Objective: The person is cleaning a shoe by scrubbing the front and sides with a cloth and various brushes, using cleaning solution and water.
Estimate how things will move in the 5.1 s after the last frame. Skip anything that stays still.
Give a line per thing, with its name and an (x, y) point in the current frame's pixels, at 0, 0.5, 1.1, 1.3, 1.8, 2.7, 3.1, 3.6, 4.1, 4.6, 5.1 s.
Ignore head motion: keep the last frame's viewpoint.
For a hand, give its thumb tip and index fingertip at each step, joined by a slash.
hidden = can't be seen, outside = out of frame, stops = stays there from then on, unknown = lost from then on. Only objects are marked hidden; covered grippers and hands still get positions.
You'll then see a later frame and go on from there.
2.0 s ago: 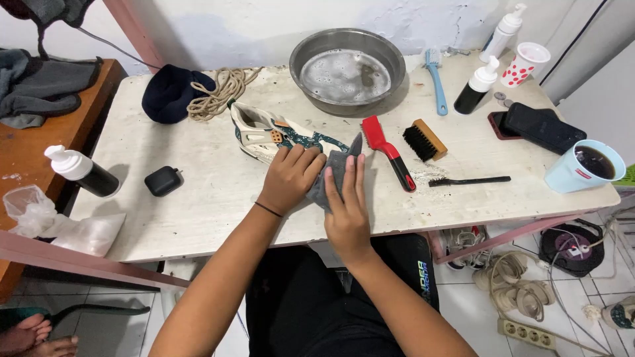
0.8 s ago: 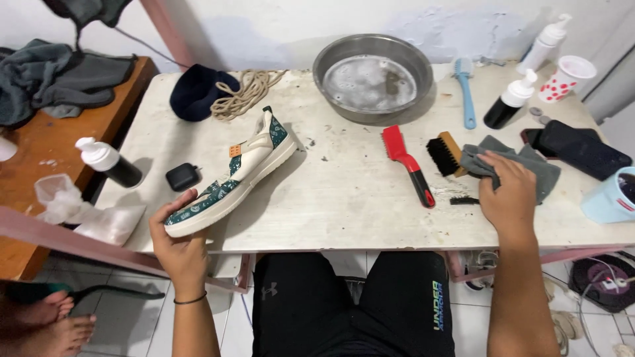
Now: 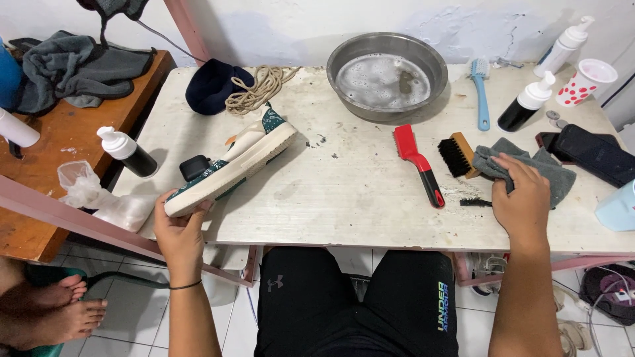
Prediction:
cream and green sneaker: (234, 163) (236, 163) (235, 162) (235, 162) (234, 163) (233, 166) (260, 163) (302, 181) (319, 185) (310, 164) (282, 162)
grey cleaning cloth: (526, 170) (527, 170) (527, 170) (506, 150) (530, 161) stops
left hand: (206, 203)/(182, 191) (207, 206)/(183, 196) (204, 207)/(183, 193) (204, 205)/(181, 194) (205, 205)/(180, 195) (211, 203)/(180, 197) (288, 173)/(273, 158) (371, 187)/(378, 129) (350, 136)/(361, 127) (327, 104)/(334, 98) (289, 108)/(300, 107)
right hand: (503, 181)/(491, 160) (503, 180)/(491, 159) (501, 181)/(492, 159) (520, 165)/(505, 145) (538, 214)/(523, 207) (427, 316)/(455, 296) (412, 298)/(415, 278) (327, 209)/(381, 160) (345, 194)/(366, 160) (344, 189)/(357, 155) (489, 162)/(494, 148)

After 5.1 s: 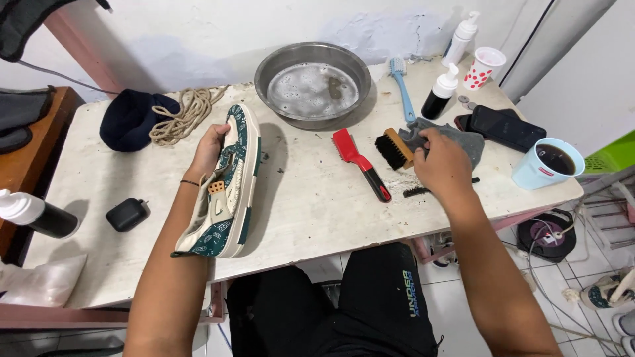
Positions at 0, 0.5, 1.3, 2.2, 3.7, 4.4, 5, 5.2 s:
cream and green sneaker: (227, 185) (229, 184) (234, 187) (238, 187) (234, 195) (242, 200) (241, 199) (238, 194)
red brush with black grip: (361, 163) (352, 156) (341, 101) (330, 78) (335, 162) stops
dark foam pump bottle with white top: (440, 93) (440, 93) (440, 93) (440, 93) (449, 76) (286, 132) (277, 147) (277, 173)
left hand: (223, 129)/(235, 126) (226, 115)/(227, 114) (226, 117)/(234, 120) (225, 117)/(236, 118) (232, 123)/(244, 112) (242, 124)/(256, 112) (239, 123)/(255, 114) (232, 121)/(247, 110)
right hand: (418, 150)/(420, 137) (354, 168)/(353, 150) (346, 115)/(352, 102) (338, 82)/(338, 82) (441, 67)/(474, 62) (286, 153)/(269, 97) (282, 168)/(262, 127) (280, 190)/(264, 158)

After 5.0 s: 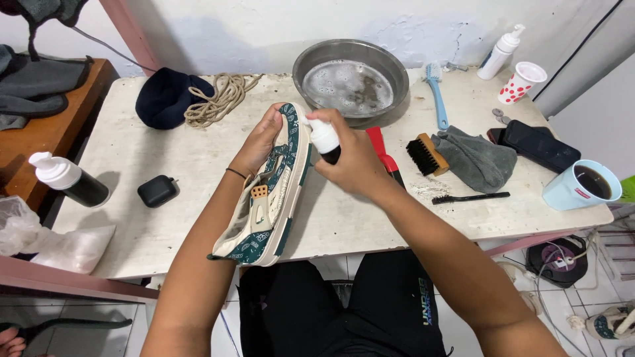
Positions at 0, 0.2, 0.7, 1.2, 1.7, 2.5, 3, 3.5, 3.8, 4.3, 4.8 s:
cream and green sneaker: (272, 188) (268, 183) (269, 179) (264, 173) (257, 166) (260, 173) (259, 173) (261, 174) (265, 175) (274, 192) (280, 196)
red brush with black grip: (385, 158) (385, 158) (385, 158) (385, 158) (385, 158) (385, 158) (385, 158) (396, 157) (397, 78) (352, 123) (354, 127)
dark foam pump bottle with white top: (324, 139) (319, 166) (328, 167) (301, 195) (300, 222) (403, 127) (483, 100) stops
left hand: (280, 112)/(295, 105) (272, 109)/(287, 99) (274, 106)/(280, 96) (259, 100)/(261, 92) (241, 99)/(243, 91) (251, 100)/(255, 99) (249, 98)/(250, 98) (254, 99)/(256, 101) (260, 100)/(261, 100) (286, 117)/(291, 118) (292, 127)/(305, 135)
right hand: (322, 162)/(310, 118) (317, 183)/(305, 149) (321, 182)/(320, 141) (297, 203)/(281, 169) (304, 231)/(285, 206) (384, 135)/(415, 88) (464, 106)/(510, 74) (389, 168)/(388, 155) (400, 94)/(401, 76) (349, 134)/(358, 123) (349, 138)/(356, 126)

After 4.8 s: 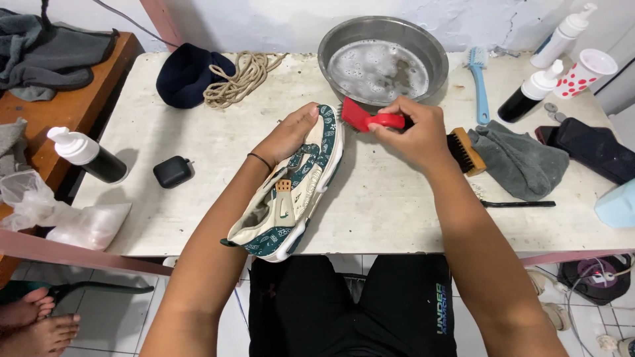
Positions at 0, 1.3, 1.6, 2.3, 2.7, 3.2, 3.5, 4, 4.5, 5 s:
cream and green sneaker: (296, 185) (292, 186) (296, 188) (304, 193) (293, 185) (287, 176) (287, 175) (291, 177) (294, 176) (294, 171)
red brush with black grip: (377, 119) (381, 137) (382, 138) (392, 135) (379, 124) (367, 136) (365, 141) (366, 136) (369, 129) (364, 134)
left hand: (313, 112)/(326, 121) (313, 107)/(335, 107) (316, 115)/(332, 119) (331, 119)/(347, 129) (312, 105)/(332, 108) (299, 100)/(319, 98) (291, 100)/(308, 100) (302, 104)/(318, 108) (305, 104)/(320, 109) (294, 96)/(310, 100)
right hand: (373, 128)/(382, 115) (375, 152)/(384, 136) (380, 144)/(388, 130) (391, 143)/(395, 130) (375, 142)/(385, 127) (364, 146)/(375, 136) (363, 148)/(372, 141) (365, 148)/(374, 139) (367, 137)/(378, 131) (362, 144)/(375, 134)

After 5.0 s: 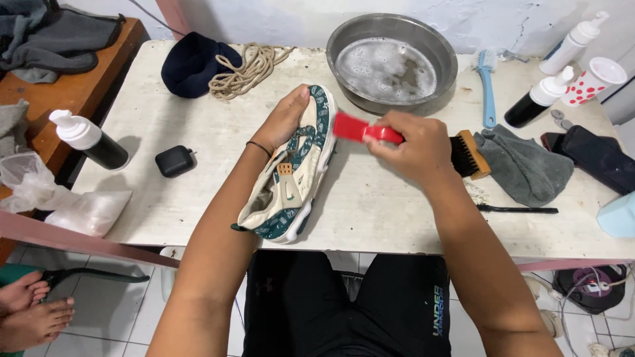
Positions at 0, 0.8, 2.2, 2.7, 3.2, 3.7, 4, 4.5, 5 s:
cream and green sneaker: (296, 166) (284, 158) (275, 153) (272, 150) (268, 145) (267, 141) (270, 142) (268, 141) (264, 138)
red brush with black grip: (369, 131) (350, 139) (337, 159) (334, 162) (320, 182) (316, 183) (328, 162) (328, 155) (320, 173)
left hand: (300, 90)/(315, 95) (287, 81)/(293, 77) (270, 74)/(273, 72) (267, 69)/(271, 70) (260, 68)/(260, 65) (251, 65)/(254, 61) (255, 65)/(257, 62) (256, 65)/(259, 61) (239, 63)/(245, 57)
right hand: (367, 141)/(380, 132) (351, 146)/(361, 140) (339, 166)/(346, 159) (332, 167)/(341, 161) (324, 183)/(330, 180) (319, 186)/(326, 181) (330, 167)/(340, 163) (330, 160)/(336, 155) (322, 178)/(328, 172)

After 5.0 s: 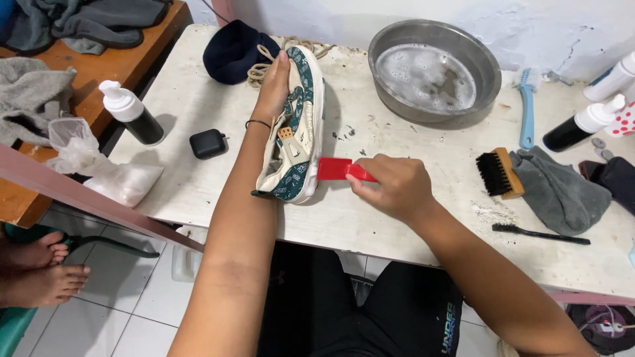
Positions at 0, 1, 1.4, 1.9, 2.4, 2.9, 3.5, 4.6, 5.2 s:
cream and green sneaker: (295, 129) (288, 120) (292, 120) (292, 120) (293, 123) (307, 134) (302, 135) (304, 138) (304, 130)
red brush with black grip: (349, 170) (333, 188) (339, 175) (332, 187) (341, 179) (350, 174) stops
left hand: (283, 51)/(287, 47) (264, 44)/(270, 40) (265, 45)/(270, 42) (267, 45)/(271, 41) (272, 47)/(278, 43) (308, 57)/(312, 54) (301, 54)/(309, 51) (304, 57)/(313, 53) (296, 51)/(303, 48)
right hand: (351, 175)/(358, 169) (335, 190)/(343, 186) (342, 180)/(346, 173) (338, 194)/(340, 182) (347, 185)/(350, 172) (351, 181)/(354, 171) stops

